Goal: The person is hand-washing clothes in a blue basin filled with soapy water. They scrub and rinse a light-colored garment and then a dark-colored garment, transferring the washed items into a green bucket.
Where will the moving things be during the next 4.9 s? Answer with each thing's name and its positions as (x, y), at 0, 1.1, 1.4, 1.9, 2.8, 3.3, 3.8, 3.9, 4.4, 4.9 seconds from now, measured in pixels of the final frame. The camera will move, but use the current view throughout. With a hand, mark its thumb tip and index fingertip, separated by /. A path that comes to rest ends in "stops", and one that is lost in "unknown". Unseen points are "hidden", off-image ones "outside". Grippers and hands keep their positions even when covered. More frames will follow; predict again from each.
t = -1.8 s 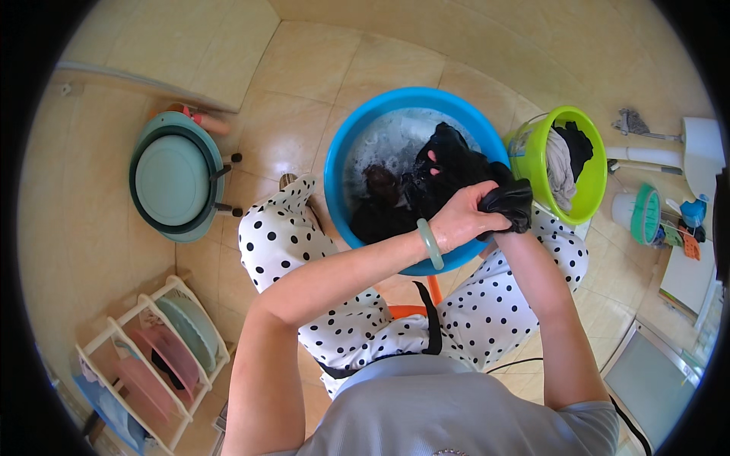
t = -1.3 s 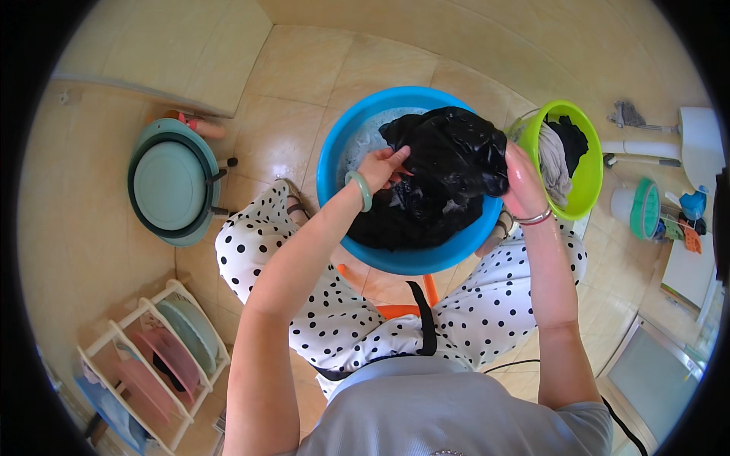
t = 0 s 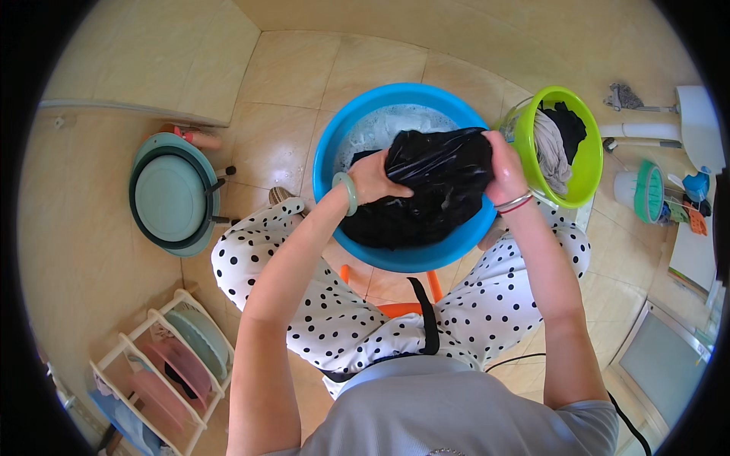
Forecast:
wet black garment: (436, 177) (429, 167) (434, 162) (429, 176) (425, 202) (430, 197) (427, 198) (426, 195) (420, 174) (412, 175)
left hand: (409, 187)/(404, 155) (368, 145)/(373, 134) (393, 108)/(416, 109) (405, 164)/(399, 157) (405, 157)/(418, 153) (411, 175)/(422, 176) (407, 177)/(419, 177) (403, 175)/(415, 175) (386, 161)/(390, 166) (401, 160)/(403, 153)
right hand: (488, 132)/(475, 134) (502, 125)/(493, 124) (493, 140)/(500, 119) (468, 135)/(465, 133) (404, 159)/(408, 167) (420, 156)/(423, 160) (417, 152)/(421, 166) (408, 162)/(410, 171) (459, 111)/(452, 120) (433, 166)/(433, 161)

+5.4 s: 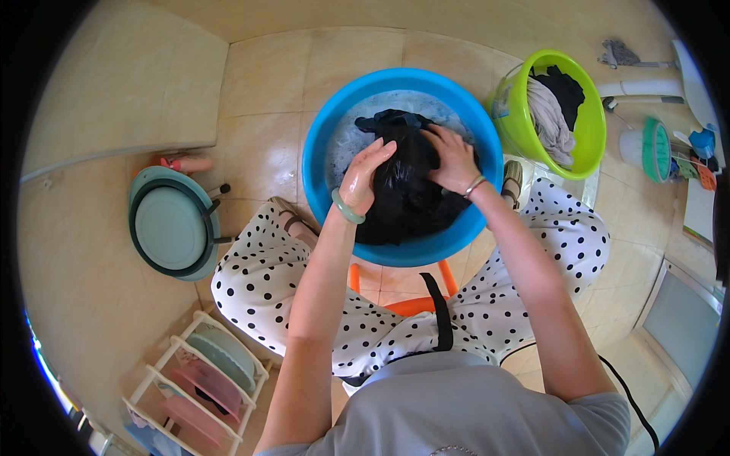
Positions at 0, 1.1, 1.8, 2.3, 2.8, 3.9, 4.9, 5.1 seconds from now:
wet black garment: (405, 177) (418, 167) (401, 180) (405, 159) (419, 160) (407, 153) (426, 141) (395, 139)
left hand: (386, 144)/(396, 136) (378, 163)/(392, 163) (349, 123)/(386, 115) (341, 142)/(335, 146) (400, 187)/(389, 144) (343, 131)/(321, 123) (410, 145)/(388, 117) (438, 155)/(437, 123)
right hand: (434, 163)/(430, 132) (382, 168)/(390, 180) (417, 162)/(416, 164) (496, 104)/(494, 106) (467, 123)/(476, 93) (477, 123)/(473, 119) (476, 108)/(473, 105) (483, 117)/(445, 118)

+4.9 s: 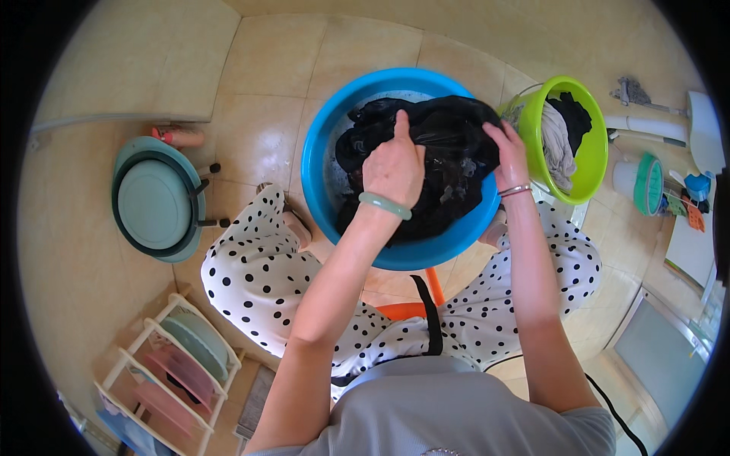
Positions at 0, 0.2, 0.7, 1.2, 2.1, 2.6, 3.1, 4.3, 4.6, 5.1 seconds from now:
wet black garment: (436, 148) (405, 143) (401, 161) (404, 167) (398, 172) (392, 174) (399, 172) (403, 175) (391, 186) (397, 188)
left hand: (421, 151)/(401, 119) (450, 166)/(453, 133) (402, 141)/(419, 145) (399, 169)/(413, 170) (388, 181)/(408, 176) (388, 179)/(408, 174) (392, 179)/(407, 176) (373, 169)/(370, 138) (371, 173)/(378, 154) (378, 151)/(377, 143)
right hand: (490, 123)/(485, 118) (496, 133)/(457, 128) (396, 209)/(395, 173) (417, 153)/(422, 165) (400, 166)/(405, 173) (406, 164)/(410, 176) (408, 165)/(412, 179) (437, 165)/(439, 142) (397, 164)/(390, 142) (403, 153)/(408, 150)

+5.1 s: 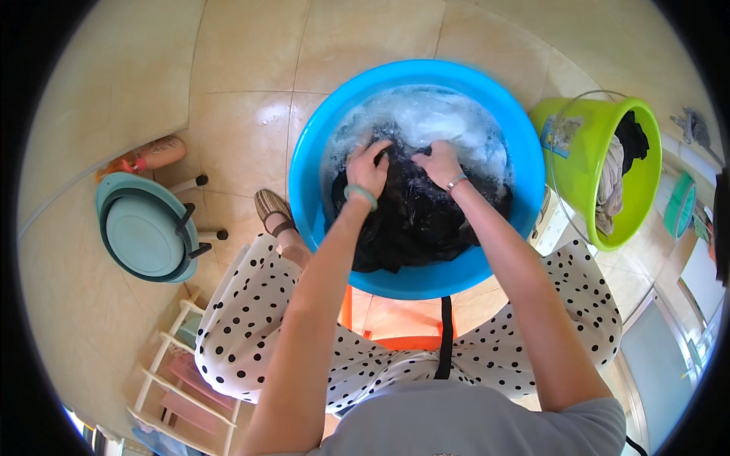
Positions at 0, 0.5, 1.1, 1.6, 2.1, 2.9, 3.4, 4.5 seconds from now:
wet black garment: (411, 203) (434, 198) (418, 193) (403, 219) (429, 208) (406, 205) (427, 187) (401, 210)
left hand: (387, 157)/(386, 145) (392, 160)/(423, 148) (395, 161)/(381, 141) (395, 152)/(386, 137) (396, 165)/(405, 140) (385, 157)/(383, 136) (410, 173)/(408, 141) (390, 151)/(379, 138)
right hand: (419, 159)/(425, 153) (360, 265)/(364, 237) (448, 148)/(450, 143) (402, 204)/(399, 191) (367, 220)/(384, 217) (427, 164)/(423, 150) (363, 250)/(367, 233) (426, 161)/(426, 150)

